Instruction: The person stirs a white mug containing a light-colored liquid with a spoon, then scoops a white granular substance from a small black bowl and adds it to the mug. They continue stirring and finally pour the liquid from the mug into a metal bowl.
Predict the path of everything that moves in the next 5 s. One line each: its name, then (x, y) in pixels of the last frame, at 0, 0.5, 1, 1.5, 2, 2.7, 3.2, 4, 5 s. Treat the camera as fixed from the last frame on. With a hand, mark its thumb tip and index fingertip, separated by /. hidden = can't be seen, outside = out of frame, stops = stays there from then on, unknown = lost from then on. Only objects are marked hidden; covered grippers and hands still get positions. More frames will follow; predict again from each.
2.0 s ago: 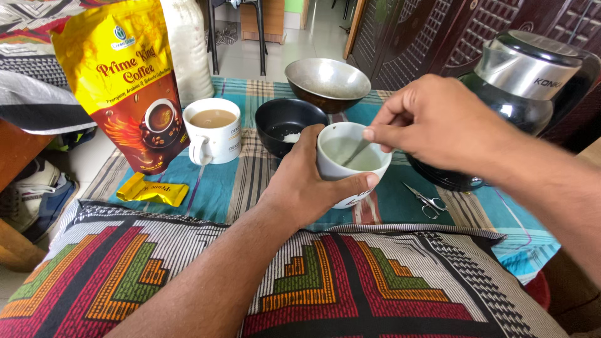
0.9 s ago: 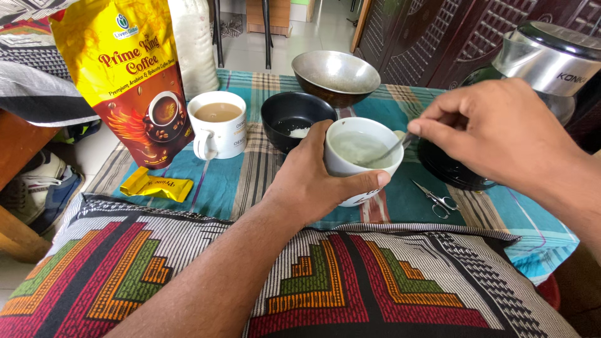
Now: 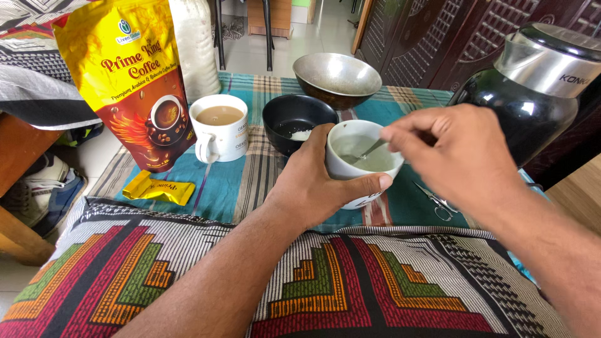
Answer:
metal spoon: (375, 147) (393, 152) (395, 152) (387, 163) (369, 157) (373, 163) (369, 155) (385, 155) (396, 153)
left hand: (387, 185)/(346, 133) (386, 185)/(344, 133) (384, 182)/(345, 133) (384, 184)/(344, 137) (382, 183)/(345, 134) (383, 183)/(348, 134) (383, 184)/(346, 134) (387, 183)/(340, 127) (386, 183)/(344, 117)
right hand: (396, 137)/(390, 134) (408, 137)/(410, 132) (419, 134)/(421, 132) (402, 152)/(399, 144) (382, 150)/(383, 148) (384, 156)/(381, 149) (380, 147)/(381, 144) (398, 142)/(396, 137) (410, 150)/(411, 147)

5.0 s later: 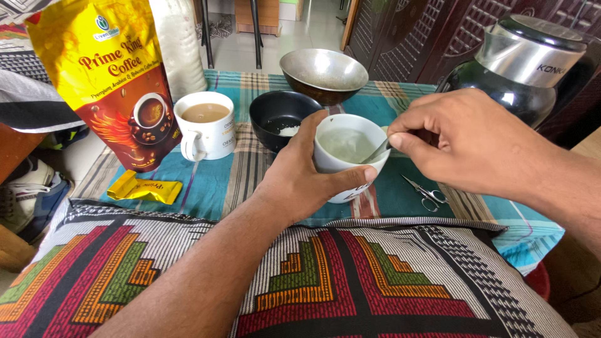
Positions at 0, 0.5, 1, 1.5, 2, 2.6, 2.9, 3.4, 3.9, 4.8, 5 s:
left hand: (372, 177)/(331, 112) (374, 176)/(326, 112) (374, 178)/(325, 115) (374, 177)/(330, 112) (374, 177)/(324, 113) (375, 177)/(329, 111) (378, 180)/(325, 115) (381, 182)/(314, 107) (375, 182)/(330, 118) stops
right hand: (396, 143)/(397, 141) (393, 141)/(407, 157) (396, 150)/(404, 166) (401, 137)/(408, 158) (404, 138)/(412, 155) (399, 133)/(407, 148) (403, 133)/(413, 150) (398, 136)/(405, 157) (401, 140)/(410, 160) (403, 131)/(414, 146) (398, 132)/(411, 152)

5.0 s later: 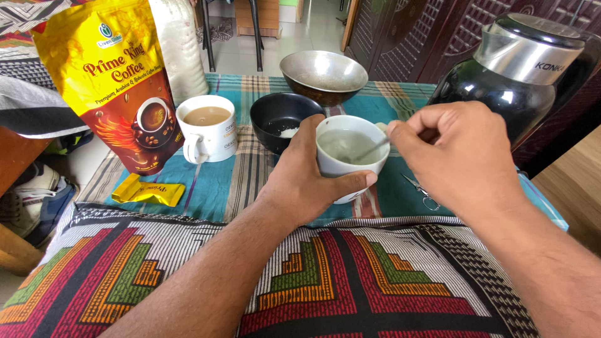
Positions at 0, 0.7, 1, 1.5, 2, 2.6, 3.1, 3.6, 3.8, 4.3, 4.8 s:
metal spoon: (379, 145) (381, 140) (383, 143) (377, 145) (383, 154) (384, 152) (397, 134) (376, 106) (386, 132) (381, 118) (371, 149)
left hand: (372, 181)/(329, 122) (371, 183)/(327, 120) (372, 182)/(323, 118) (371, 182)/(330, 124) (371, 182)/(323, 117) (373, 183)/(329, 122) (372, 182)/(320, 119) (370, 184)/(322, 118) (372, 183)/(312, 116) stops
right hand: (395, 131)/(408, 151) (397, 120)/(410, 135) (400, 124)/(408, 139) (388, 127)/(401, 149) (392, 140)/(409, 154) (400, 140)/(409, 150) (422, 103)/(429, 121) (404, 89)/(413, 95) (414, 102)/(424, 123) (401, 101)/(406, 104) (385, 142)/(388, 141)

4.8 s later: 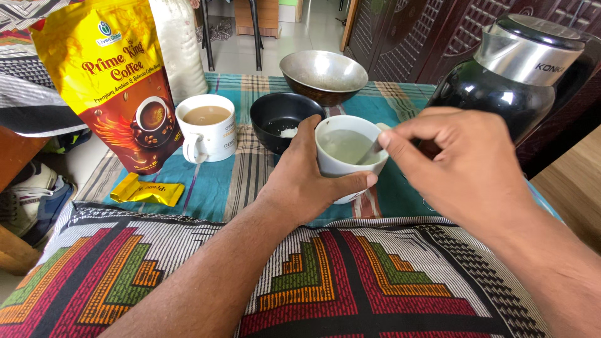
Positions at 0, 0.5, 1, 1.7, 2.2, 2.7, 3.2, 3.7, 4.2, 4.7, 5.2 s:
metal spoon: (373, 148) (374, 118) (384, 145) (353, 112) (341, 121) (339, 125) (383, 127) (448, 135) (448, 142) (464, 144) (515, 82)
small black bowl: (285, 120) (285, 120) (285, 120) (285, 120) (285, 120) (285, 120) (285, 120) (285, 120) (287, 119) (290, 97) (325, 45)
left hand: (373, 183)/(316, 116) (373, 183)/(314, 117) (375, 183)/(317, 117) (369, 121)/(349, 125) (340, 130)/(331, 114) (346, 103)/(323, 103) (409, 114)/(393, 90) (273, 129)/(272, 137) (275, 122)/(272, 138) (276, 110)/(271, 113) (305, 55)/(272, 69)
right hand: (387, 141)/(389, 140) (399, 101)/(402, 99) (396, 133)/(398, 133) (419, 111)/(417, 93) (382, 202)/(379, 210) (383, 199)/(377, 207) (377, 131)/(376, 123) (469, 133)/(446, 133) (478, 140)/(454, 138) (491, 139)/(472, 136) (560, 63)/(521, 76)

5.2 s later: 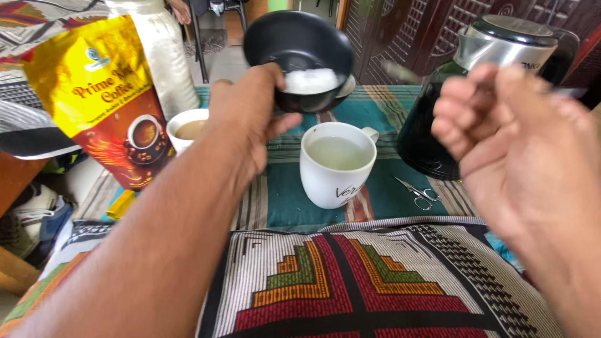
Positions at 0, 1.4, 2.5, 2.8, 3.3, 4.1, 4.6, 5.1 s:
metal spoon: (474, 86) (376, 90) (384, 138) (368, 158) (364, 150) (346, 143) (354, 146) (346, 149)
small black bowl: (298, 61) (340, 114) (273, 87) (286, 103) (273, 129) stops
left hand: (279, 72)/(251, 86) (325, 73)/(301, 92) (259, 70)/(249, 91) (276, 95)/(250, 104) (265, 133)/(268, 129) (357, 170)/(302, 105) (355, 178)/(300, 107) (359, 176)/(298, 117)
right hand: (512, 67)/(480, 80) (387, 81)/(370, 87) (388, 138)/(378, 138) (352, 163)/(344, 164) (359, 148)/(354, 148) (357, 141)/(349, 132) (367, 138)/(362, 130) (359, 139)/(354, 131)

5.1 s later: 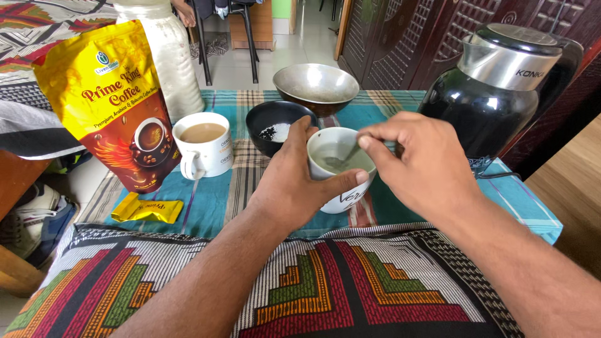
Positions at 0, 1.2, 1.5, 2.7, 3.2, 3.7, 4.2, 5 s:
metal spoon: (353, 152) (345, 164) (354, 165) (363, 161) (360, 155) (360, 153) (360, 159) (361, 149)
right hand: (367, 142)/(361, 134) (352, 161)/(349, 150) (361, 161)/(357, 154) (371, 153)/(366, 148) (367, 145)/(362, 146) (366, 136)/(364, 135) (369, 140)/(370, 141) (374, 127)/(371, 121)

